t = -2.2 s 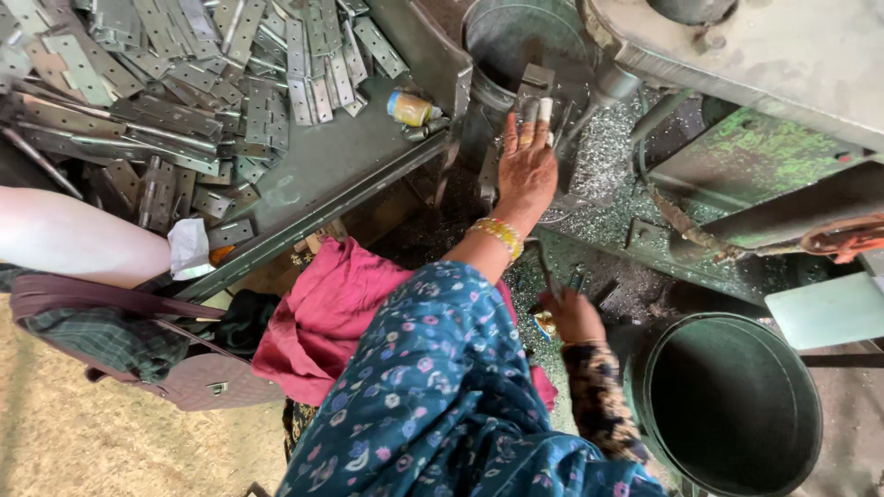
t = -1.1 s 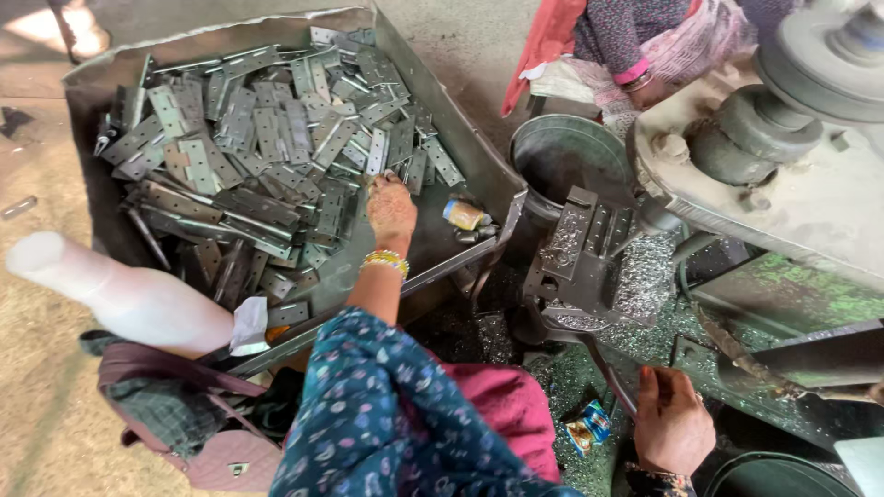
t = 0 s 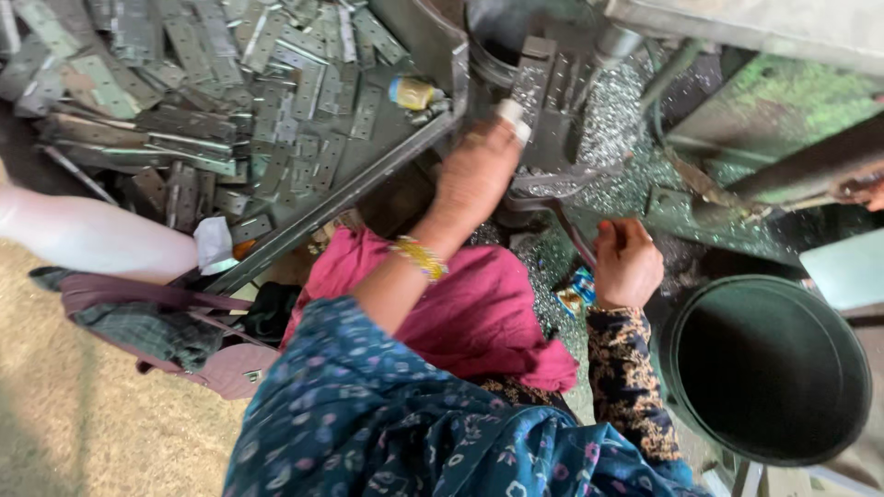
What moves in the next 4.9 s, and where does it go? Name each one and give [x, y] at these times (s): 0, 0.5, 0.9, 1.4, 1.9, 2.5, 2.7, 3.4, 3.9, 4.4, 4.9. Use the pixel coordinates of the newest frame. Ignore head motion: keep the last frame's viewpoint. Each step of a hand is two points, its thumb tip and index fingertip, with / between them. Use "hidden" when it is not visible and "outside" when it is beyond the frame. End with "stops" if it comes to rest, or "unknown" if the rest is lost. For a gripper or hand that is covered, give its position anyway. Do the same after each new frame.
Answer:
bent metal machine lever: [572, 235] [566, 233] [569, 240] [564, 251] [562, 247] [563, 243] [563, 252] [580, 235] [580, 235] [572, 228] [570, 231]
steel hinge: [569, 83] [569, 83] [574, 63] [578, 50] hidden hidden hidden hidden hidden hidden hidden
steel hinge: [514, 121] [559, 127] [562, 114] [566, 101] [566, 96] [572, 81] [572, 79] hidden hidden hidden hidden
left hand: [499, 158]/[505, 148] [564, 156]/[548, 123] [558, 143]/[553, 122] [558, 137]/[554, 114] [558, 134]/[555, 123] [564, 111]/[560, 88] [560, 112]/[557, 90] [592, 128]/[584, 124] [560, 164]/[547, 149] [562, 169]/[545, 146] [564, 170]/[543, 139]
right hand: [605, 222]/[607, 228] [574, 251]/[589, 250] [567, 272]/[581, 270] [562, 270]/[575, 276] [560, 269]/[576, 275] [564, 272]/[573, 274] [556, 278]/[570, 284] [620, 213]/[620, 218] [605, 223]/[612, 223] [575, 245]/[597, 234] [571, 251]/[592, 241]

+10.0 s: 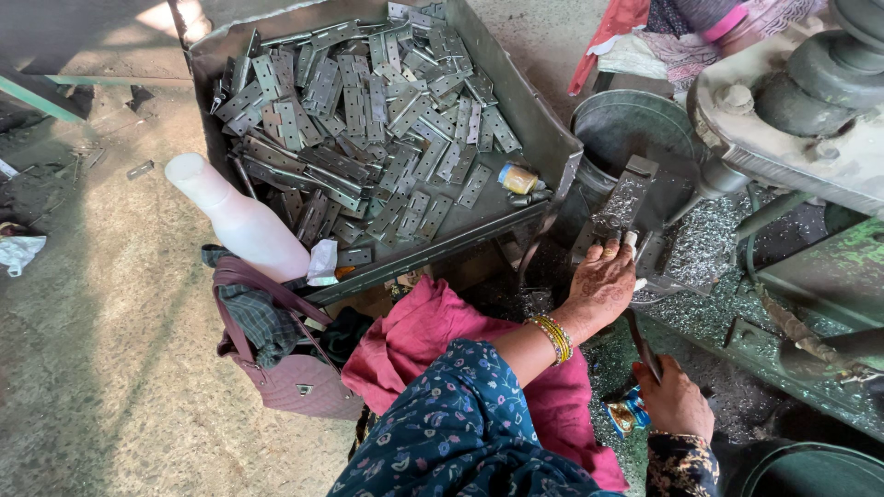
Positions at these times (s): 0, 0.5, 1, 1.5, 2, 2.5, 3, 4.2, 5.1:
bent metal machine lever: [639, 342] [642, 344] [640, 355] [630, 362] [633, 359] [635, 354] [639, 350] [655, 333] [655, 333]
steel hinge: hidden hidden [658, 231] [664, 220] [666, 220] [669, 220] [675, 209] stops
left hand: [636, 281]/[625, 253] [634, 272]/[630, 240] [647, 259]/[642, 234] [647, 252]/[646, 231] [648, 242]/[644, 226] [647, 242]/[643, 227] [654, 236]/[650, 223] [459, 199]/[443, 189] [451, 214]/[442, 189]
right hand: [636, 361]/[654, 371] [644, 369]/[657, 362] [630, 378]/[642, 383] [622, 379]/[638, 385] [623, 384]/[636, 396] [625, 380]/[639, 397] [630, 379]/[638, 388] [684, 340]/[691, 351] [679, 340]/[684, 350]

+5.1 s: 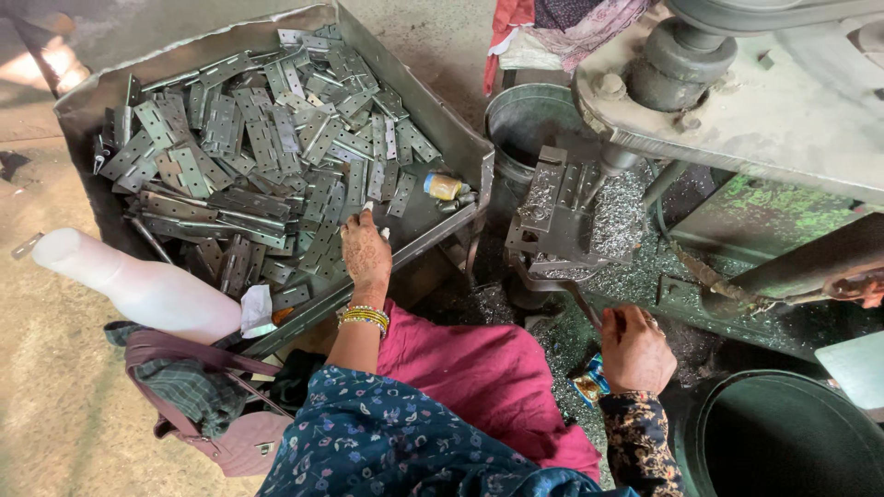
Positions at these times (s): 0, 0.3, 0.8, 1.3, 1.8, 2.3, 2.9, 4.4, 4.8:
bent metal machine lever: [587, 308] [587, 308] [582, 310] [579, 318] [582, 320] [594, 328] hidden [581, 332] [584, 330]
steel hinge: [579, 186] [579, 186] [579, 186] [579, 186] [579, 186] [579, 186] [579, 186] [583, 176] [586, 167]
steel hinge: [355, 189] [354, 192] [379, 247] [379, 248] [373, 226] [584, 296] [609, 327] [574, 224] [577, 213]
steel hinge: hidden hidden [331, 270] [332, 264] [344, 268] [363, 258] stops
left hand: [381, 235]/[367, 212] [371, 226]/[366, 216] [378, 245]/[366, 222] [367, 252]/[354, 229] [367, 244]/[358, 225] [591, 309]/[586, 279] [614, 377]/[621, 324] [569, 245]/[562, 225] [573, 237]/[568, 219]
right hand: [609, 310]/[616, 318] [607, 312]/[614, 318] [587, 321]/[600, 317] [574, 339]/[593, 325] [576, 339]/[597, 325] [586, 347]/[602, 307] [611, 339]/[606, 320] [577, 357]/[588, 363] [580, 351]/[596, 359]

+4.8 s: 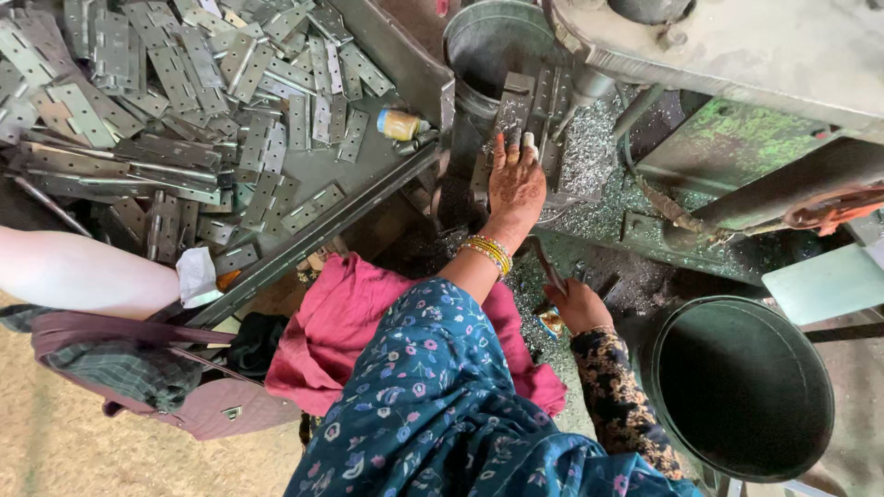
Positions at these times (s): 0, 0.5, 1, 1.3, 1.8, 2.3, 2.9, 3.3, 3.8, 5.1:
steel hinge: [541, 146] [541, 132] [540, 136] [545, 127] [543, 128] [541, 142] [538, 159] [538, 155] [545, 137] [550, 118]
left hand: [537, 173]/[532, 154] [536, 157]/[533, 140] [534, 159]/[530, 136] [531, 156]/[528, 134] [544, 161]/[531, 140] [554, 158]/[549, 148] [541, 192]/[523, 163] [535, 180]/[524, 155] [540, 171]/[531, 144] [554, 137]/[548, 118]
right hand: [544, 287]/[560, 294] [545, 285]/[556, 290] [534, 292]/[549, 298] [544, 295]/[560, 300] [573, 264]/[584, 257] [586, 241]/[590, 242] [575, 251]/[582, 254] [539, 289]/[556, 292] [538, 293]/[556, 301] [542, 296]/[556, 301]

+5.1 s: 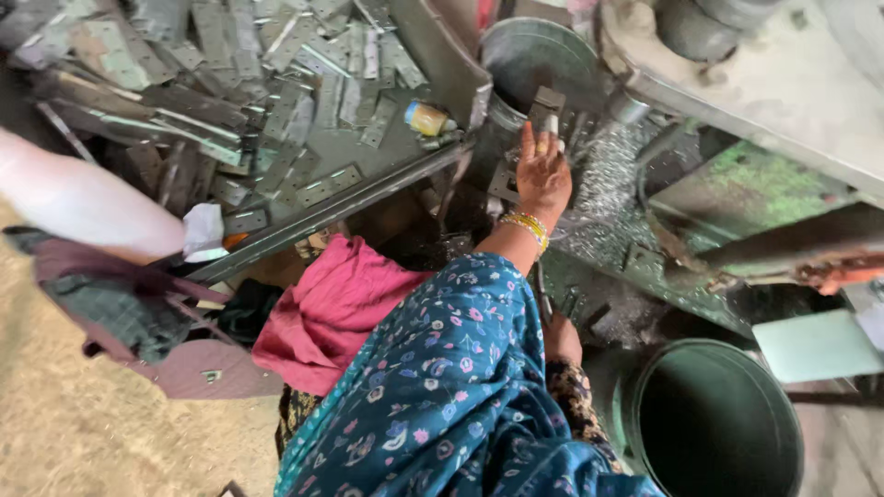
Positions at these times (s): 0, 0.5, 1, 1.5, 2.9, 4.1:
bent metal machine lever: [543, 301] [558, 269] [558, 269] [558, 269] [538, 297] [542, 293]
steel hinge: [378, 121] [378, 121] [381, 138] [385, 155] stops
steel hinge: [327, 101] [331, 89] [374, 122] [379, 110] [558, 173] [567, 145]
left hand: [572, 157]/[569, 138] [380, 121]/[342, 88] [367, 133]/[369, 133] [364, 123]/[356, 114] [544, 205]/[538, 178] [559, 170]/[557, 152]
right hand: [534, 311]/[547, 319] [594, 256]/[602, 266] [592, 258]/[599, 267] [584, 258]/[589, 265] [529, 311]/[542, 319] [537, 306]/[546, 319]

